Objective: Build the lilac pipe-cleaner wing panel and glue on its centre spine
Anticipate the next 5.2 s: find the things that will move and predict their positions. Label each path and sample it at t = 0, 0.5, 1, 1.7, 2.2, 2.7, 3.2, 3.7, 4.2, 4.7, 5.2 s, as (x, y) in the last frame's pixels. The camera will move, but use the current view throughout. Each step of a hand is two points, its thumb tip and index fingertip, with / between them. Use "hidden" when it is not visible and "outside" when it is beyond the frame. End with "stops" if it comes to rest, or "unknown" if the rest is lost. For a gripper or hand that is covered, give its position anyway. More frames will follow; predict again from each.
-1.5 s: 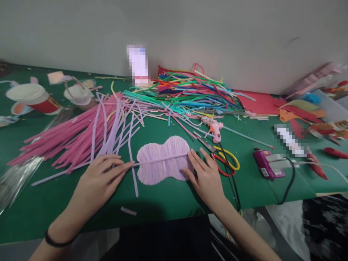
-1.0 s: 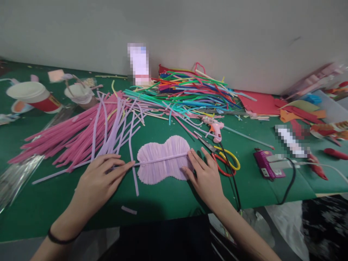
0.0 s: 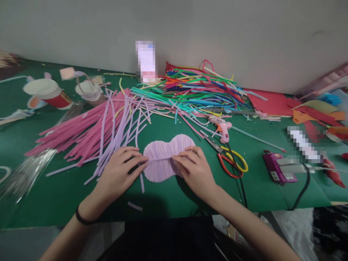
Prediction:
left hand: (146, 166)/(149, 160) (141, 165)/(149, 162) (147, 170)/(155, 160) (148, 170)/(156, 162) (148, 170)/(156, 164) (159, 165)/(163, 158) (173, 162)/(172, 156) (171, 164)/(172, 158) stops
right hand: (180, 162)/(172, 158) (168, 159)/(159, 161) (168, 160)/(159, 161) (184, 153)/(179, 152) (181, 155)/(179, 154) (187, 152)/(184, 150) (198, 157)/(196, 152) (198, 158)/(198, 159) (199, 158)/(197, 158) (198, 158)/(194, 158) (197, 158)/(193, 158)

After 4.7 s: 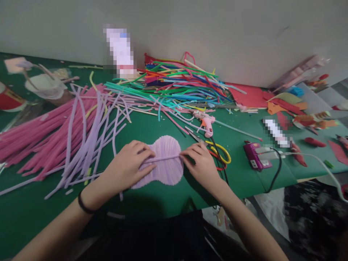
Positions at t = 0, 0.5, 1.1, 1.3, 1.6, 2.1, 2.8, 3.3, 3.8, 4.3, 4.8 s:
left hand: (155, 165)/(156, 158) (155, 165)/(157, 158) (154, 163)/(156, 159) (156, 163)/(155, 160) (156, 162)/(155, 160) (156, 163)/(155, 161) (155, 166)/(154, 161) (156, 166)/(156, 160) (155, 165)/(157, 164) (157, 170)/(161, 160) (148, 157)/(149, 162)
right hand: (183, 155)/(179, 156) (181, 156)/(178, 156) (178, 157)/(175, 153) (177, 157)/(175, 154) (177, 157)/(175, 154) (173, 160)/(171, 155) (159, 162)/(156, 163) (164, 162)/(159, 161) (165, 166)/(162, 160) (163, 165)/(158, 164) (162, 165)/(161, 160)

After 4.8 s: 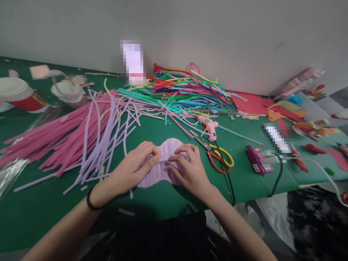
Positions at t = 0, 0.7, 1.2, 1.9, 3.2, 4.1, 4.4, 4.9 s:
left hand: (160, 157)/(160, 161) (162, 159)/(158, 166) (162, 160)/(158, 166) (163, 165)/(164, 167) (166, 170)/(166, 172) (156, 153)/(152, 166) (161, 158)/(161, 160) (156, 156)/(155, 163)
right hand: (171, 165)/(170, 160) (167, 163)/(165, 162) (169, 166)/(165, 165) (171, 170)/(171, 161) (167, 171)/(170, 161) (169, 171)/(171, 166) (172, 171)/(169, 159) (165, 173)/(158, 159)

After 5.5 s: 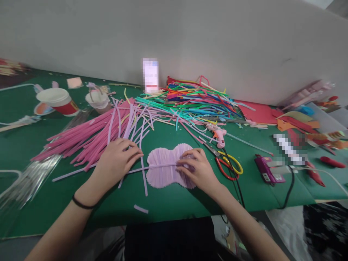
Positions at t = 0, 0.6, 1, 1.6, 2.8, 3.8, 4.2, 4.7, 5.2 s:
left hand: (144, 156)/(142, 156) (155, 168)/(157, 169) (155, 168)/(158, 168) (155, 168)/(157, 167) (151, 166)/(154, 168) stops
right hand: (178, 168)/(177, 164) (175, 166)/(174, 165) (174, 166)/(174, 166) (168, 169)/(165, 164) (154, 168)/(154, 168) (153, 171)/(155, 167) (153, 175)/(155, 165) (154, 169)/(155, 167) (154, 174)/(156, 166)

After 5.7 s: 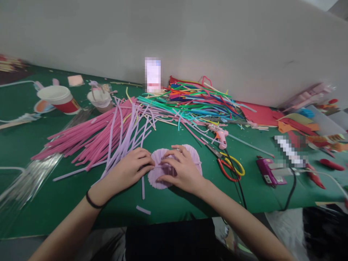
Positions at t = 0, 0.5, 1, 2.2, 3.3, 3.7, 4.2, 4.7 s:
lilac pipe-cleaner wing panel with centre spine: (175, 166) (175, 166) (176, 166) (179, 167) stops
left hand: (154, 167)/(156, 168) (154, 167)/(157, 167) (164, 171)/(166, 166) (167, 168)/(169, 167) (178, 168)/(176, 166) (186, 169)/(185, 166) (192, 165)/(190, 166) (193, 167)/(191, 166)
right hand: (159, 181)/(161, 164) (164, 183)/(167, 183) (176, 177)/(174, 177) (201, 173)/(200, 174) stops

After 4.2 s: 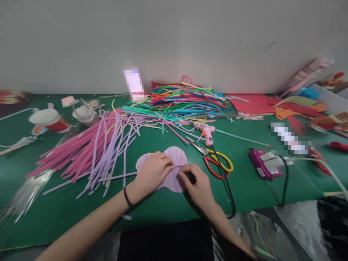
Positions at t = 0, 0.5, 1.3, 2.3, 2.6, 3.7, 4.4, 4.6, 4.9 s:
lilac pipe-cleaner wing panel with centre spine: (162, 170) (162, 170) (163, 169) (163, 170) (164, 170) (162, 170) (158, 166) (153, 154) (149, 137)
left hand: (174, 167)/(173, 168) (175, 169)/(174, 167) (180, 166)/(178, 168) (189, 166)/(186, 167) (177, 168)/(180, 162) (173, 178)/(179, 166) (150, 155)/(151, 156) (140, 141)/(143, 144) (139, 141)/(144, 136)
right hand: (182, 174)/(180, 175) (182, 174)/(180, 175) (186, 171)/(184, 171) (194, 170)/(195, 173) (211, 168)/(202, 182) (190, 170)/(187, 166) (188, 170)/(191, 155) (192, 167)/(190, 157) (218, 162)/(219, 159)

